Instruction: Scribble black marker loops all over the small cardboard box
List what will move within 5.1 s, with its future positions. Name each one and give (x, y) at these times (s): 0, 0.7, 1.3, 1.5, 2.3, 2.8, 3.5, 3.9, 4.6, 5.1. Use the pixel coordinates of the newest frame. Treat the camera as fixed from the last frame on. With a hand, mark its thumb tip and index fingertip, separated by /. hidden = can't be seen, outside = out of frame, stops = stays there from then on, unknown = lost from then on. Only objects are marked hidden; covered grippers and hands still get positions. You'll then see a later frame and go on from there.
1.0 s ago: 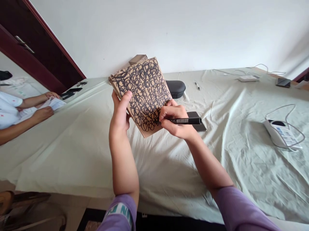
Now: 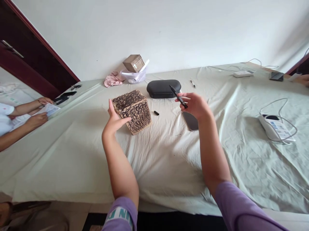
cardboard box with black scribbles: (133, 111) (132, 112) (132, 111) (133, 111) (133, 110) (135, 109) (144, 107) (145, 106) stops
black marker: (179, 97) (163, 118) (160, 117) (164, 116) stops
left hand: (130, 118)/(107, 99) (130, 116)/(109, 96) (129, 116)/(112, 98) (129, 115)/(112, 98) (127, 113)/(114, 99) (132, 116)/(120, 104) (144, 120)/(132, 109) (145, 119)/(132, 106) stops
right hand: (182, 97)/(179, 98) (169, 123)/(165, 120) (164, 118)/(163, 115) (171, 113)/(173, 108) (184, 117)/(193, 111) stops

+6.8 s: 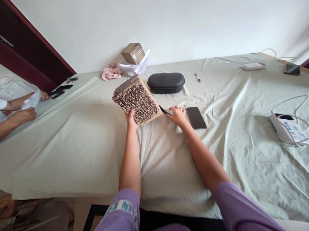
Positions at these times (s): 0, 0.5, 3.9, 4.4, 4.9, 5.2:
cardboard box with black scribbles: (138, 101) (135, 100) (141, 102) (142, 92) (164, 83) (165, 92)
dark smartphone: (196, 117) (196, 117) (189, 107) (190, 112) (195, 120) (195, 120)
left hand: (133, 110)/(127, 102) (129, 110)/(124, 101) (136, 111)/(132, 103) (140, 110)/(136, 96) (141, 116)/(139, 93) (143, 120)/(136, 97)
right hand: (168, 114)/(169, 110) (171, 111)/(174, 106) (193, 101)/(189, 104) (181, 109)/(186, 103) (182, 116)/(185, 66) (190, 123)/(203, 55)

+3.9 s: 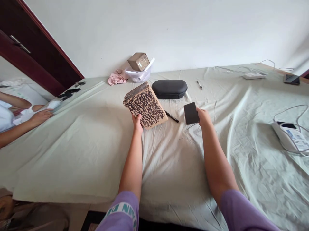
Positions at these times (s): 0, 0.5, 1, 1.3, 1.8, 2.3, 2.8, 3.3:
cardboard box with black scribbles: (145, 106) (147, 96) (169, 89) (170, 97) (179, 106) (192, 89) (177, 88) (174, 109)
dark smartphone: (191, 113) (192, 118) (196, 123) stops
left hand: (140, 114)/(136, 107) (144, 113)/(141, 100) (146, 119)/(144, 98) (148, 123)/(141, 102) (156, 124)/(141, 87) (144, 102)/(138, 82) (142, 106)/(127, 79) (145, 128)/(123, 77)
right hand: (195, 107)/(191, 109) (184, 114)/(188, 108) (187, 120)/(189, 75) (194, 126)/(205, 66) (243, 83)/(201, 85) (233, 88)/(223, 66) (216, 106)/(221, 65) (203, 125)/(197, 85)

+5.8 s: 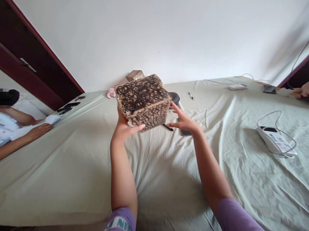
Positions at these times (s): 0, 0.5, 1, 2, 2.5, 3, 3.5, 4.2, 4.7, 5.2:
cardboard box with black scribbles: (144, 103) (140, 122) (145, 127) (155, 125) (155, 125) (143, 121) (139, 120) stops
black marker: (168, 127) (165, 124) (183, 114) (174, 152) (171, 151) (181, 134) (187, 127) (187, 126) (169, 121) (163, 124)
right hand: (167, 126)/(168, 105) (170, 127)/(165, 124) (180, 109)/(182, 113) (154, 150)/(157, 150) (153, 150)/(158, 152) (172, 128)/(170, 128) (180, 130)/(186, 122) (179, 130)/(186, 122) (165, 124)/(166, 116) (160, 123)/(159, 120)

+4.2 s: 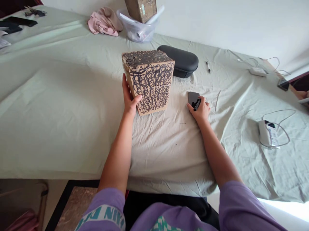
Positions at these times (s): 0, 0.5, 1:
black marker: (197, 104) (178, 93) (171, 94)
right hand: (187, 105)/(197, 98) (173, 95)/(176, 86) (168, 93)/(166, 89)

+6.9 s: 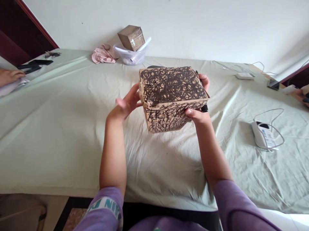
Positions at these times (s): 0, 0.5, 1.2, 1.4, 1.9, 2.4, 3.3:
cardboard box with black scribbles: (172, 98) (167, 97) (132, 97) (135, 97) (139, 98) (141, 99) (145, 102)
black marker: (204, 106) (195, 96) (182, 103) (184, 105) (183, 119) (175, 115) (170, 123)
left hand: (132, 110)/(149, 78) (151, 120)/(138, 69) (129, 106)/(111, 77) (131, 108)/(113, 78) (134, 108)/(119, 79) (135, 102)/(122, 80) (136, 94)/(132, 90)
right hand: (186, 114)/(185, 76) (177, 114)/(193, 80) (178, 113)/(174, 91) (182, 117)/(176, 93) (179, 117)/(177, 111) (172, 107)/(172, 102) (159, 122)/(162, 125)

